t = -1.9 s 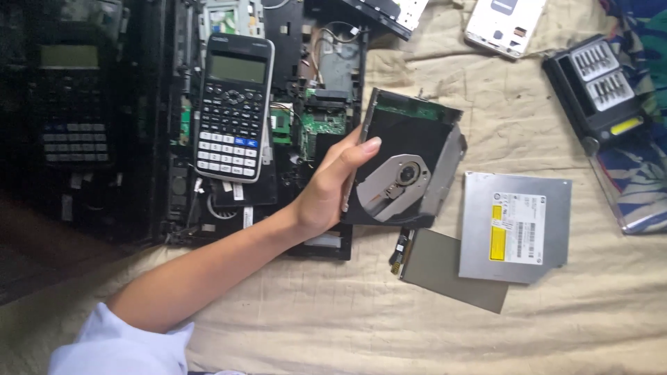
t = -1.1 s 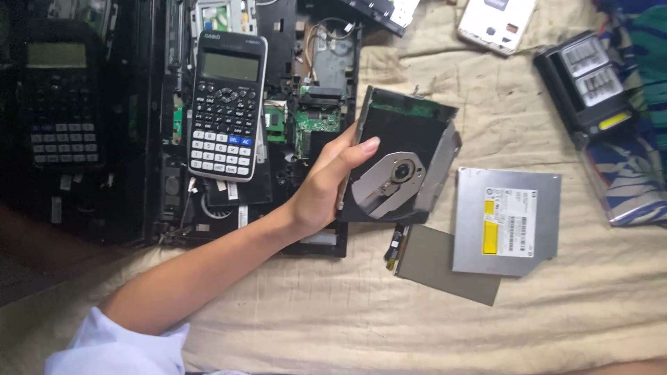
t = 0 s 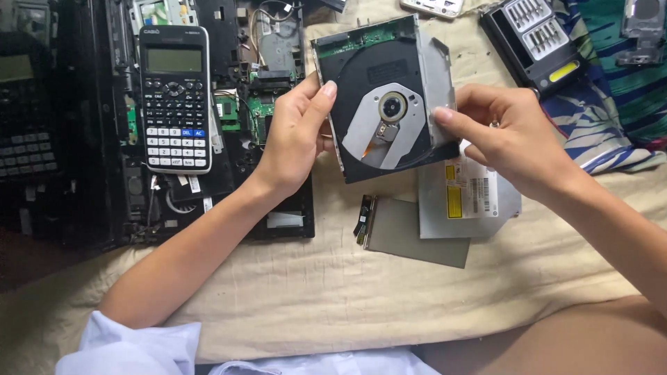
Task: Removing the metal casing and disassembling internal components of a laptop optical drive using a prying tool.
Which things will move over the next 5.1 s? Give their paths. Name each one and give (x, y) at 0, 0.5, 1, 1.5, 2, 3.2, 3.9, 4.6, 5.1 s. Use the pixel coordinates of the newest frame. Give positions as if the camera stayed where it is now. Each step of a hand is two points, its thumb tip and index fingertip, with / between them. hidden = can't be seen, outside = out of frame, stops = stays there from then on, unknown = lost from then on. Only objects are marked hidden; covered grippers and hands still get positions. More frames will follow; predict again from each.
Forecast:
laptop optical drive: (384, 99) (381, 111) (382, 74) (431, 110) (431, 102) (441, 99) (441, 101) (439, 104) (434, 105)
white-handled screwdriver: (494, 124) (515, 121) (539, 117) (564, 114) (571, 105) (626, 94) (622, 95) (616, 95) (613, 98)
laser and spindle assembly with orange ribbon: (388, 123) (382, 140) (394, 104) (447, 124) (451, 113) (518, 94) (522, 94) (517, 95) (515, 97)
left hand: (333, 92)/(354, 84) (330, 92)/(348, 84) (337, 107)/(341, 74) (364, 143)/(384, 108) (366, 141)/(376, 121) (349, 124)/(364, 113) (350, 126)/(368, 104) (347, 124)/(364, 105) (343, 125)/(359, 108)
right hand: (442, 116)/(435, 125) (443, 120)/(439, 140) (443, 114)/(439, 122) (510, 86)/(513, 104) (492, 106)/(502, 99) (565, 77)/(560, 72) (562, 78)/(560, 64) (559, 81)/(551, 67) (551, 91)/(540, 72)

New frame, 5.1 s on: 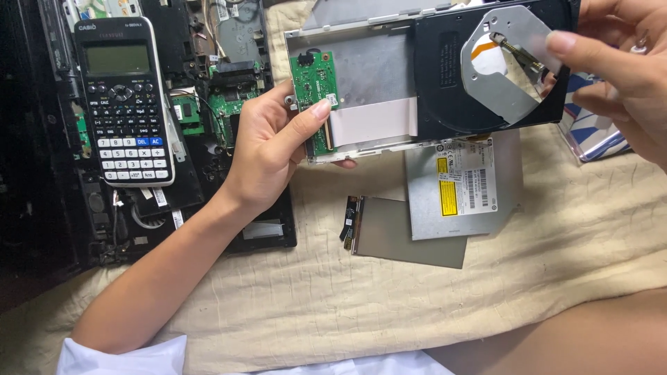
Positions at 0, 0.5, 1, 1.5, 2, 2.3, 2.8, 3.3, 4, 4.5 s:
laptop optical drive: (427, 77) (420, 81) (415, 85) (450, 100) (414, 157) (408, 157) (410, 159) (391, 151) (406, 148) (408, 151)
white-handled screwdriver: (638, 47) (602, 59) (599, 68) hidden hidden hidden (580, 181) (584, 154) (564, 137) (540, 114)
laser and spindle assembly with orange ribbon: (521, 57) (502, 57) (492, 65) (486, 98) (481, 123) (478, 134) (467, 141) (448, 141) (454, 144) (455, 146)
thin metal guide rod: hidden hidden hidden hidden (480, 84) (478, 81) (475, 94) (457, 89) (469, 94) (468, 99)
left hand: (323, 112)/(341, 90) (328, 115)/(343, 92) (334, 134)/(331, 67) (337, 144)/(339, 111) (343, 148)/(342, 139) (321, 159)/(351, 122) (353, 190)/(378, 126) (449, 175)/(449, 93) (445, 178)/(449, 102) (446, 181)/(455, 107)
right hand: (562, 46)/(549, 24) (530, 63)/(537, 22) (524, 83)/(529, 31) (550, 101)/(544, 51) (523, 164)/(515, 151) (524, 180)/(510, 170) (539, 154)/(530, 133) (540, 149)/(534, 110) (524, 141)/(513, 108) (491, 125)/(483, 99)

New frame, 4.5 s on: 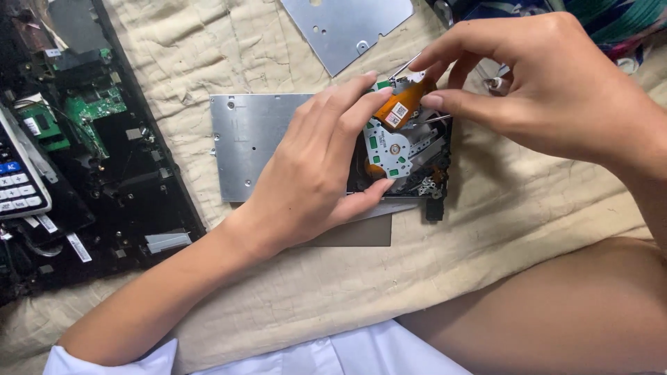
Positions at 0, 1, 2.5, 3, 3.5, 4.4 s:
white-handled screwdriver: (497, 83) (475, 84) hidden hidden hidden hidden
laser and spindle assembly with orange ribbon: (396, 130) (394, 133) (388, 129) (386, 135) (389, 132) (382, 132)
left hand: (386, 177)/(382, 89) (386, 179)/(383, 93) (383, 172)/(378, 90) (383, 174)/(384, 94) (383, 175)/(385, 94) (397, 194)/(390, 96)
right hand: (437, 102)/(424, 65) (425, 104)/(414, 68) (451, 133)/(444, 129) (456, 137)/(436, 125) (451, 129)/(443, 124) (424, 126)/(417, 113)

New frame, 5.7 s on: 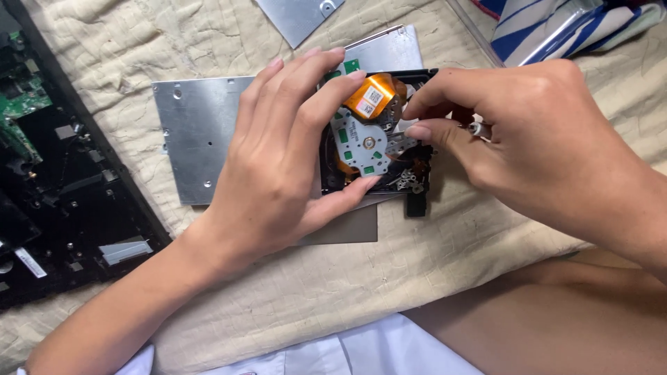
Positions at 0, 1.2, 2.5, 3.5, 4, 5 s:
laptop optical drive: (297, 139) (293, 137) (291, 138) (280, 132) (283, 139) (286, 139)
white-handled screwdriver: (476, 128) (482, 129) (467, 158) (463, 144) (457, 145) (457, 157)
left hand: (376, 168)/(352, 74) (367, 170)/(352, 90) (348, 165)/(372, 112) (356, 176)/(366, 156) (361, 186)/(379, 151) (361, 180)/(376, 151)
right hand: (426, 131)/(421, 119) (423, 146)/(410, 134) (405, 159)/(400, 143) (416, 142)/(404, 133) (418, 140)/(407, 138) (412, 154)/(414, 152)

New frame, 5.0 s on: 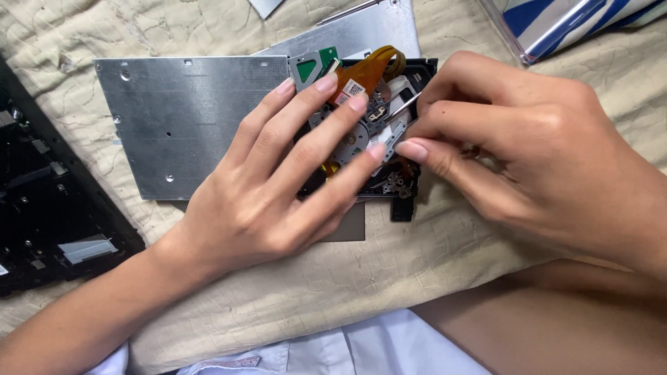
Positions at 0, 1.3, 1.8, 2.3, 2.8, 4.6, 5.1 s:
white-handled screwdriver: (474, 151) (452, 74) (455, 70) (451, 116) (447, 163) hidden hidden
laser and spindle assembly with orange ribbon: (360, 117) (359, 113) (360, 113) (354, 107) (359, 105) (340, 124) (348, 118)
left hand: (360, 174)/(378, 142) (361, 177)/(376, 157) (362, 176)/(379, 155) (356, 172)/(381, 148) (362, 181)/(378, 147) (349, 189)/(284, 79) (352, 189)/(288, 74)
right hand: (420, 146)/(423, 143) (423, 76)/(426, 83) (426, 64)/(431, 85) unknown

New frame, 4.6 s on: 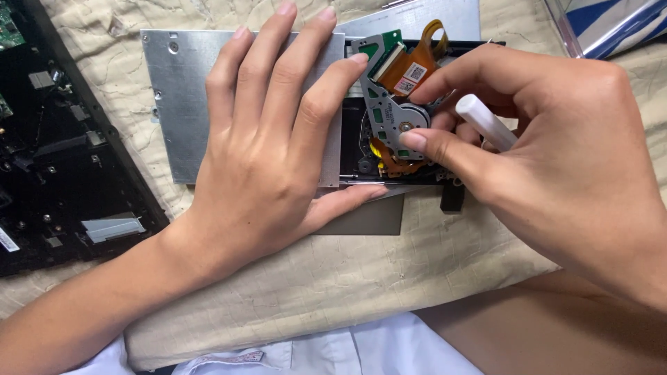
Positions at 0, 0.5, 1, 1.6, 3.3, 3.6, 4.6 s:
laptop optical drive: (323, 109) (327, 106) (328, 105) (327, 103) (336, 114) stops
white-handled screwdriver: hidden hidden hidden (478, 133) (503, 108) (480, 116) (532, 133)
laser and spindle assembly with orange ribbon: (404, 104) (414, 99) (411, 103) (407, 109) (418, 122) (416, 121) (422, 124)
left hand: (399, 174)/(358, 51) (404, 173)/(362, 48) (405, 180)/(389, 74) (400, 180)/(403, 95) (406, 182)/(394, 89) (405, 180)/(388, 78) (406, 184)/(402, 86)

